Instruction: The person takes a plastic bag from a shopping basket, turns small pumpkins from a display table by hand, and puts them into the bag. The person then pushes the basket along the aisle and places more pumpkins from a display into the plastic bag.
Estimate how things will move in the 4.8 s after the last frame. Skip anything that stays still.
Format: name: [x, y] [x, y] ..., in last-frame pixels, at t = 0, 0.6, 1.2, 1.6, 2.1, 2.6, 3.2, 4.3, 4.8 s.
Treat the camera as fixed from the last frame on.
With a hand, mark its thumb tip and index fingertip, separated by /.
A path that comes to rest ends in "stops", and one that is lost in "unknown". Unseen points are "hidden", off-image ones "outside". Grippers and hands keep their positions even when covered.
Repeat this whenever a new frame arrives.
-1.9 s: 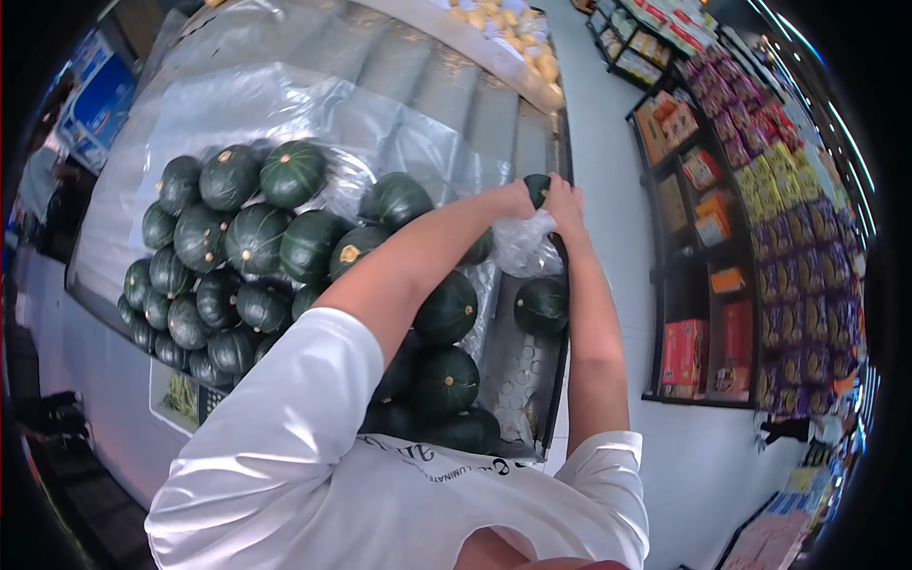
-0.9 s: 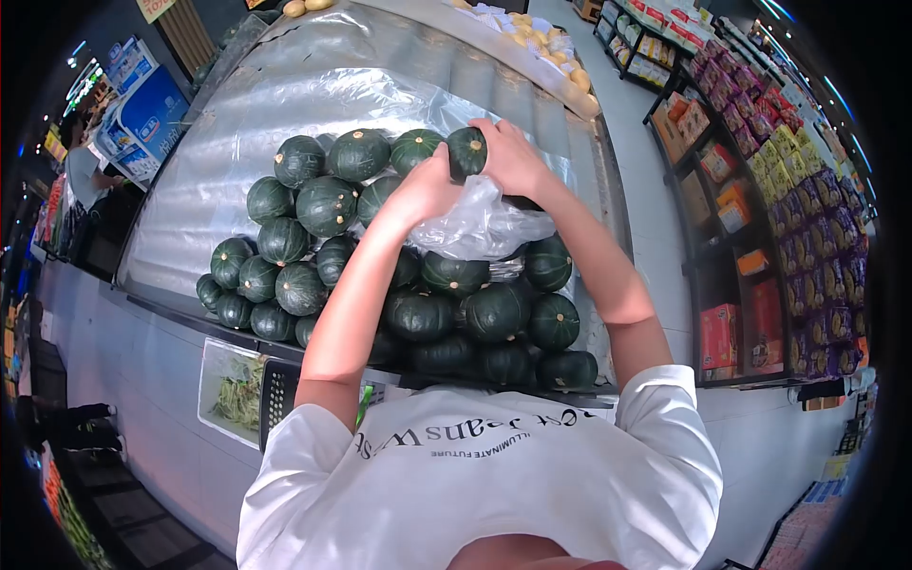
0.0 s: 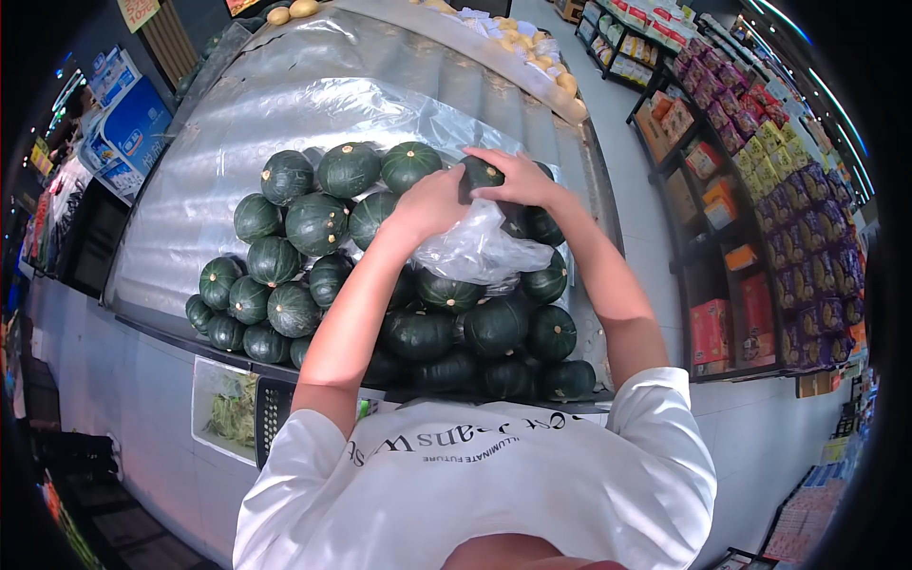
clear plastic bag: [482, 249] [488, 252] [495, 254] [496, 256] [492, 259] [516, 366] [511, 418] [528, 558] [367, 543]
black shopping basket with green handle: [278, 413] [278, 413] [278, 413] [278, 413] [278, 413] [278, 413] [278, 413] [318, 458] [321, 478]
small dark green pumpkin: [480, 177] [487, 183] [480, 179] [477, 179] [478, 179] [491, 192] stops
small dark green pumpkin: [533, 182] [529, 186] [524, 194] [522, 200] [524, 198] [532, 202] stops
left hand: [476, 200]/[462, 167] [485, 214]/[485, 166] [475, 213]/[487, 168] [474, 209]/[484, 166] [468, 205]/[466, 154] [476, 284]/[477, 311] [434, 404]/[432, 393] [347, 459]/[333, 458] [384, 490]/[376, 479]
right hand: [481, 196]/[466, 148] [517, 167]/[522, 159] [510, 169]/[510, 165] [510, 173]/[517, 174] [516, 160]/[519, 162] [531, 337]/[519, 286] [527, 416]/[521, 399] [566, 560]/outside [399, 495]/[385, 475]

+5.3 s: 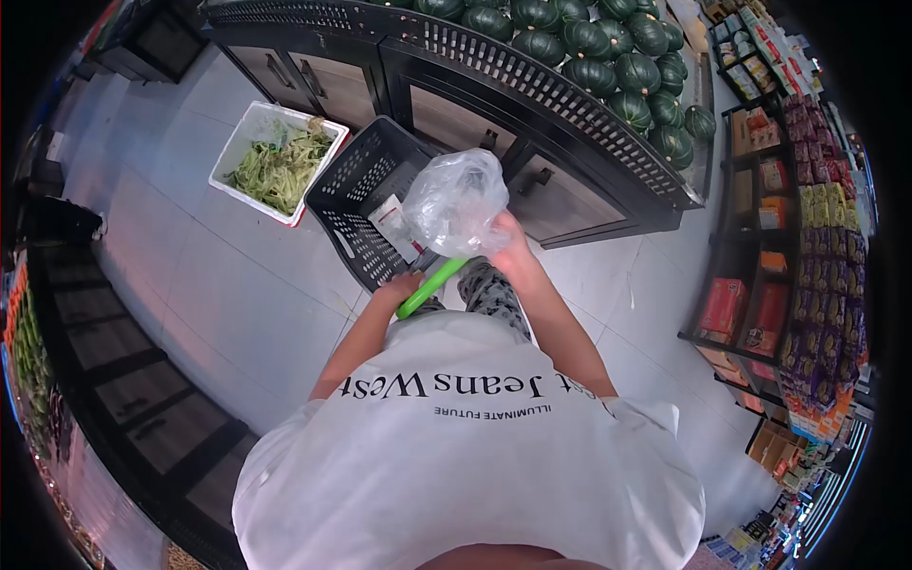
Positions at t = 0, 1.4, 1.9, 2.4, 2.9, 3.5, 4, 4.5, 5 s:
clear plastic bag: [456, 204] [459, 346] stops
black shopping basket with green handle: [382, 207] [444, 335] [418, 361] [425, 359] [463, 380] [529, 375] [598, 379] [680, 385] [730, 325]
left hand: [427, 303]/[421, 281] [409, 366]/[396, 346] [402, 375]/[390, 379] [355, 339]/[346, 338] [420, 288]/[428, 271] [467, 280]/[471, 267] [536, 300]/[535, 287] [616, 323]/[610, 309] [682, 342]/[674, 325]
right hand: [485, 208]/[471, 197] [470, 341]/[473, 329] [429, 380]/[449, 390] [360, 393]/[375, 381] [381, 334]/[396, 326] [426, 320]/[438, 312] [497, 336]/[504, 327] [592, 365]/[598, 352] [670, 373]/[670, 368]

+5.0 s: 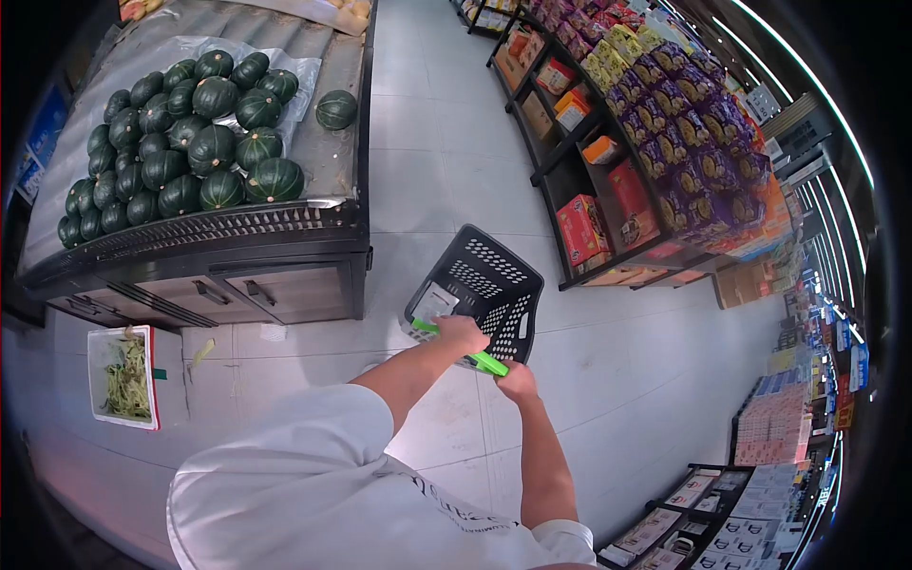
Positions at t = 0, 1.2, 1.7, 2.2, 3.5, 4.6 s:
black shopping basket with green handle: [476, 296] [511, 161] [504, 130] [485, 99] [457, 44] [429, 17]
left hand: [479, 339]/[464, 325] [522, 186]/[505, 191] [517, 149]/[499, 154] [497, 114]/[481, 119] [464, 50]/[452, 56] [443, 22]/[436, 28]
right hand: [497, 376]/[499, 368] [543, 214]/[536, 210] [536, 174]/[528, 170] [517, 135]/[512, 134] [479, 65]/[477, 68] [457, 30]/[456, 32]

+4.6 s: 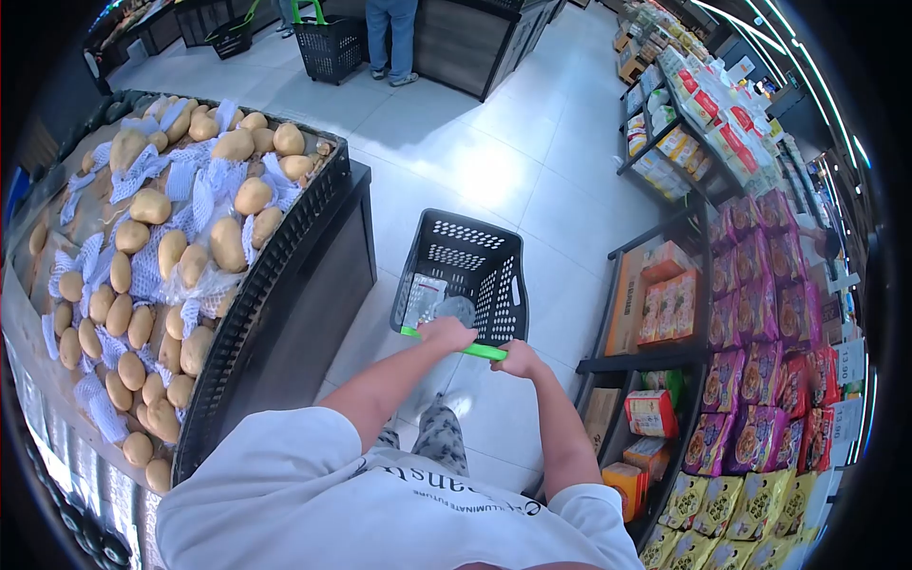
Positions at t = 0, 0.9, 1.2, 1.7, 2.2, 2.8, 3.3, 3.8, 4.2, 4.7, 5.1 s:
black shopping basket with green handle: [460, 281] [450, 187] [436, 168] [403, 142] [373, 120] [329, 105] [298, 102] [273, 102] [261, 98] [247, 95] [244, 93]
left hand: [472, 333]/[453, 333] [486, 204]/[467, 216] [478, 176]/[463, 193] [446, 134]/[436, 149] [413, 104]/[406, 119] [363, 76]/[358, 91] [325, 73]/[321, 88] [295, 74]/[292, 87] [275, 71]/[273, 84] [258, 72]/[255, 83] [252, 73]/[248, 84]
right hand: [493, 369]/[494, 361] [514, 227]/[508, 222] [505, 193]/[499, 189] [476, 148]/[470, 147] [439, 113]/[435, 114] [389, 80]/[382, 83] [350, 70]/[345, 74] [319, 69]/[317, 74] [300, 69]/[299, 72] [280, 63]/[280, 68] [274, 64]/[277, 68]

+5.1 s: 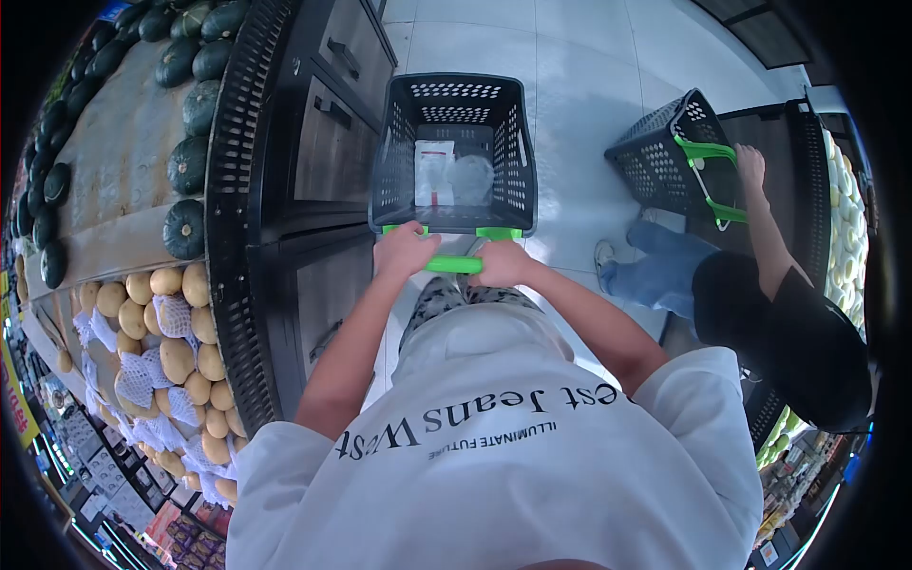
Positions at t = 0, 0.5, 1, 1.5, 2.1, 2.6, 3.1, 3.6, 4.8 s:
clear plastic bag: [472, 177] [472, 177] [472, 177] [472, 177] [472, 177] [472, 177] [473, 213] [457, 202] [459, 186]
left hand: [437, 239]/[419, 234] [433, 254]/[417, 246] [443, 262]/[430, 240] [452, 251]/[453, 245] [452, 272]/[455, 261] [456, 218]/[450, 218] [454, 198]/[452, 205] [441, 176]/[451, 183] [366, 247]/[400, 237]
right hand: [476, 283]/[484, 273] [469, 272]/[467, 265] [469, 267]/[465, 263] [453, 232]/[454, 220] [473, 204]/[488, 207] [471, 196]/[485, 202] [476, 195]/[479, 199] [467, 187]/[453, 191] [495, 208]/[476, 202]

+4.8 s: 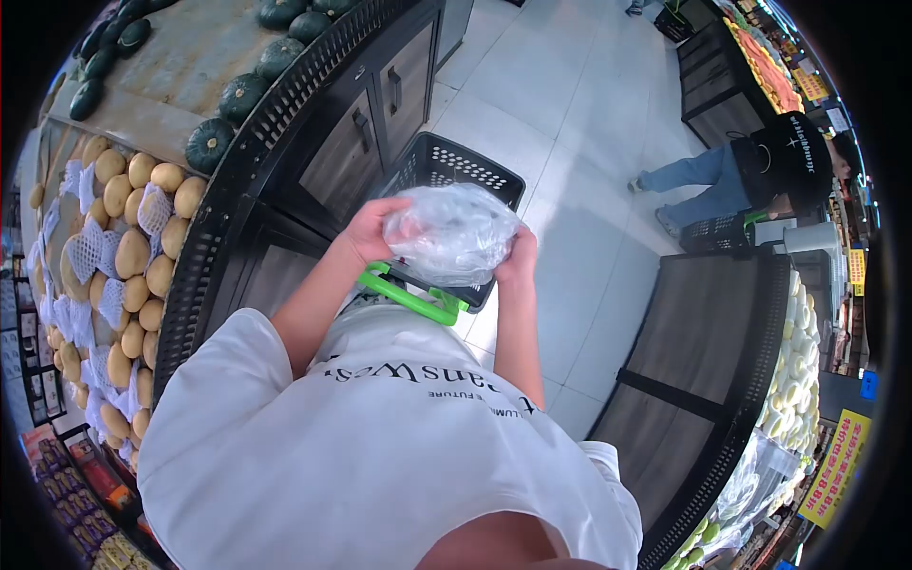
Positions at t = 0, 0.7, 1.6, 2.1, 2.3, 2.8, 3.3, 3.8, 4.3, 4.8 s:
clear plastic bag: [450, 232] [402, 208] [367, 135] [308, 221] [322, 237] [327, 170] [297, 67] [236, 44] [221, 29] [202, 44]
black shopping basket with green handle: [453, 214] [453, 214] [453, 214] [453, 190] [464, 181] [469, 148] [482, 112] stops
left hand: [404, 198]/[433, 205] [366, 191]/[405, 156] [297, 150]/[314, 142] [341, 197]/[334, 197] [324, 200]/[321, 188] [341, 151]/[341, 142] [304, 47]/[303, 53] [238, 16]/[220, 40] [185, 58]/[181, 73] [182, 26]/[153, 41]
right hand: [507, 225]/[492, 214] [441, 188]/[424, 179] [482, 143]/[474, 134] [375, 242]/[389, 196] [386, 220]/[405, 178] [414, 155]/[441, 129] [343, 16]/[333, 4] [284, 69]/[283, 73] [269, 19]/[222, 16] [251, 49]/[222, 44]

